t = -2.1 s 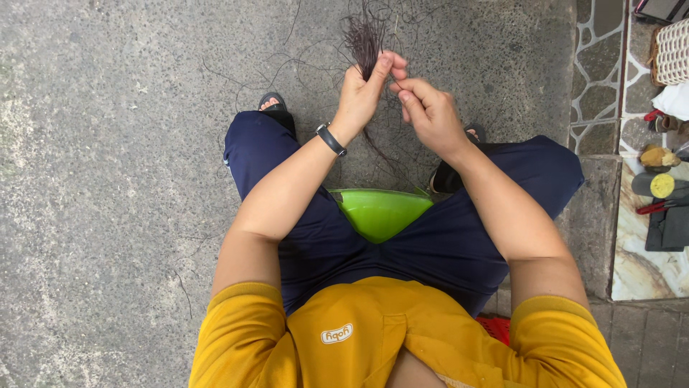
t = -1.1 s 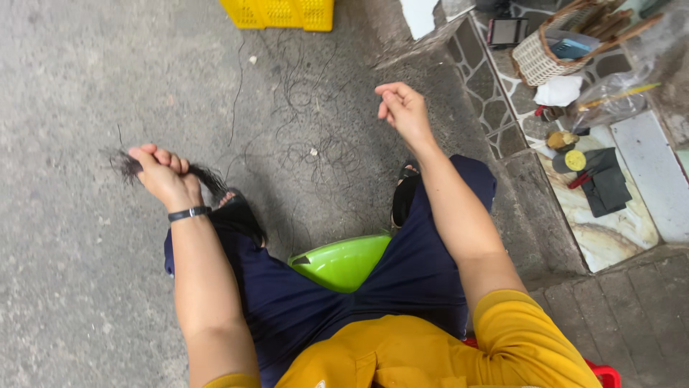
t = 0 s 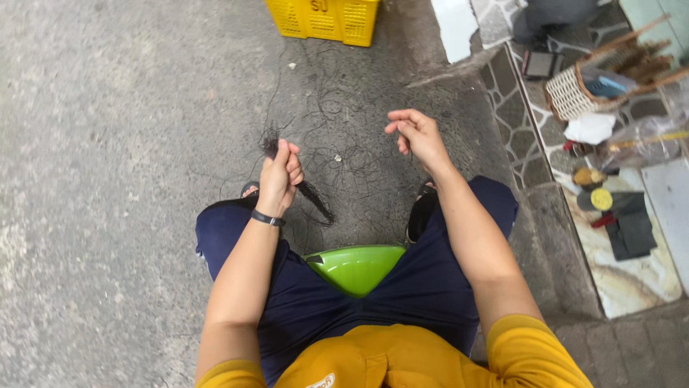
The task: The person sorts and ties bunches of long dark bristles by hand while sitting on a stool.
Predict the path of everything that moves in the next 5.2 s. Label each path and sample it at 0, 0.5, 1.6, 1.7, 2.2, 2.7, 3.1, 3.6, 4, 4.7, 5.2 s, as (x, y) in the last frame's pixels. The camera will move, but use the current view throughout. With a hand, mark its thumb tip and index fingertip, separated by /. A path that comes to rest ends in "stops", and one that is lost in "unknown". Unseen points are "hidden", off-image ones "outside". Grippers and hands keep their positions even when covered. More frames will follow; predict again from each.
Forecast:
bunch of long dark bristles: (293, 175) (312, 174) (313, 170) (314, 172) (310, 170) (296, 167) (312, 165) (322, 168) (301, 177) (300, 166) (302, 161)
left hand: (283, 140)/(298, 150) (330, 158)/(334, 152) (337, 160)/(336, 153) (337, 162)/(338, 156) (333, 159)/(334, 154) (305, 144)/(310, 143) (339, 161)/(342, 158) (348, 168)/(347, 166) (280, 142)/(306, 140) (312, 149)/(323, 153) (316, 149)/(327, 157)
right hand: (400, 124)/(391, 114) (350, 173)/(337, 154) (358, 156)/(354, 153) (358, 154)/(354, 151) (367, 148)/(363, 147) (402, 113)/(404, 107) (342, 155)/(336, 149) (337, 161)/(336, 158) (362, 134)/(360, 133) (323, 206)/(325, 206) (322, 216)/(322, 217)

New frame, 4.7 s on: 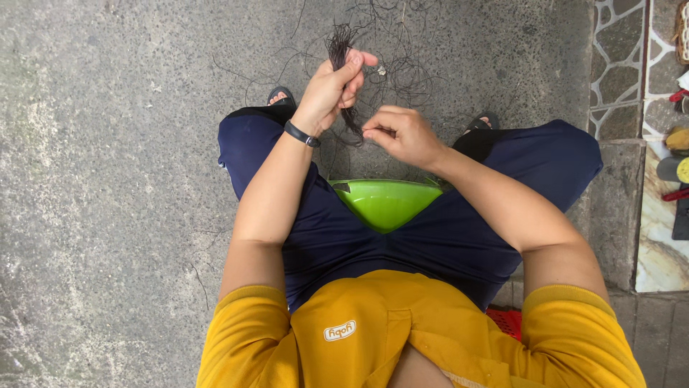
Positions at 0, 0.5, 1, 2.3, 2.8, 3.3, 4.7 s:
bunch of long dark bristles: (343, 78) (347, 71) (339, 70) (371, 93) hidden hidden outside
left hand: (362, 56)/(375, 63) (367, 57)/(378, 70) (351, 46)/(365, 59) (383, 63)/(386, 80) unknown
right hand: (364, 132)/(366, 132) (361, 144)/(361, 144) (395, 84)/(388, 80) (396, 60)/(392, 73) (386, 77)/(381, 98) (405, 127)/(402, 119) (436, 24)/(442, 21)

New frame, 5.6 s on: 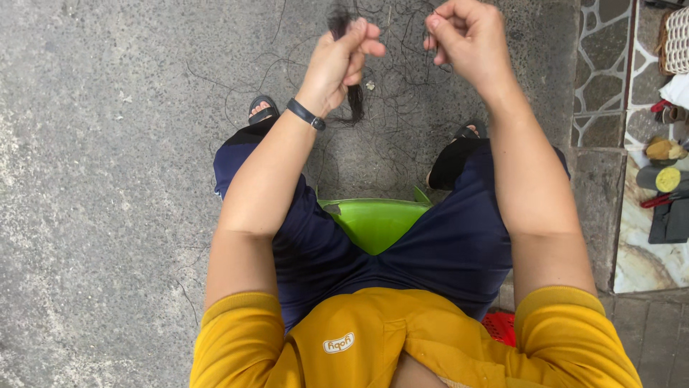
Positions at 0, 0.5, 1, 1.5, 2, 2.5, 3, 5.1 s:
bunch of long dark bristles: (348, 65) (344, 61) (351, 46) (357, 49) (362, 50) (363, 53) (379, 58) (275, 49)
left hand: (363, 19)/(377, 35) (369, 25)/(371, 17) (388, 43)/(391, 30) (391, 52)/(394, 39) (392, 55)/(396, 43) (394, 59)/(399, 47) (403, 82)/(408, 56) (251, 20)/(230, 40)
right hand: (426, 20)/(427, 32) (372, 81)/(386, 90) (403, 34)/(395, 33) (414, 20)/(405, 12) (428, 12)/(420, 16) (439, 5)/(430, 11) (423, 18)/(421, 26) (404, 109)/(404, 109)

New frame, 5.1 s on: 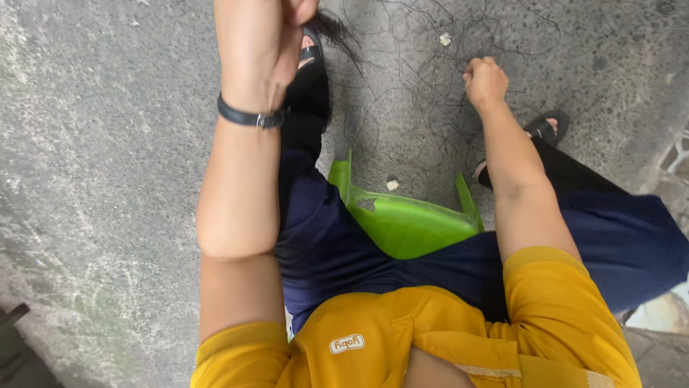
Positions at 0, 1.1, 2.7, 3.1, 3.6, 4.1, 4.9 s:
bunch of long dark bristles: (323, 24) (376, 36) (150, 4) (292, 51) (475, 111) (438, 94) (448, 86)
left hand: outside/(261, 2) outside/(431, 4) outside outside (532, 121)/(554, 82) (491, 66)/(504, 63) (491, 63)/(503, 73)
right hand: (470, 72)/(470, 72) (423, 44)/(435, 40) (568, 68)/(559, 70) (621, 78)/(617, 71) (601, 76)/(576, 88) (551, 91)/(553, 95) (431, 142)/(431, 144)

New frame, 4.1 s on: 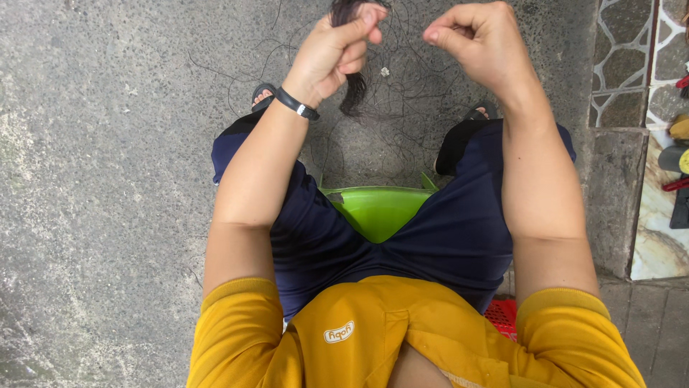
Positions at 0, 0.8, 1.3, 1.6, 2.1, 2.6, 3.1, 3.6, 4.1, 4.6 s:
bunch of long dark bristles: (349, 48) (352, 40) (363, 37) (365, 32) (357, 45) (362, 50) (351, 63) (349, 61) (347, 62) (343, 60)
left hand: (374, 15)/(384, 14) (372, 12)/(386, 21) (388, 32)/(405, 36) (388, 30)/(391, 37) (362, 6)/(386, 20) outside outside outside outside outside
right hand: (426, 27)/(429, 31) (354, 83)/(356, 86) (345, 103)/(346, 98) (387, 47)/(384, 64) (357, 64)/(356, 56) (363, 64)/(367, 84) (353, 89)/(351, 89) (351, 96)/(351, 90) (348, 102)/(347, 95) (347, 104)/(345, 100)

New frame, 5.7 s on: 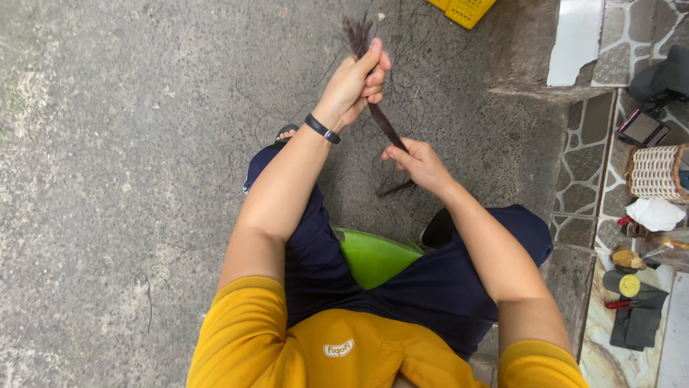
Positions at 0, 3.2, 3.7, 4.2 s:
bunch of long dark bristles: (377, 110) hidden (313, 68) (364, 129)
right hand: (389, 149)/(385, 158) (388, 174)/(383, 163) (386, 142)/(389, 141) (449, 133)/(457, 137)

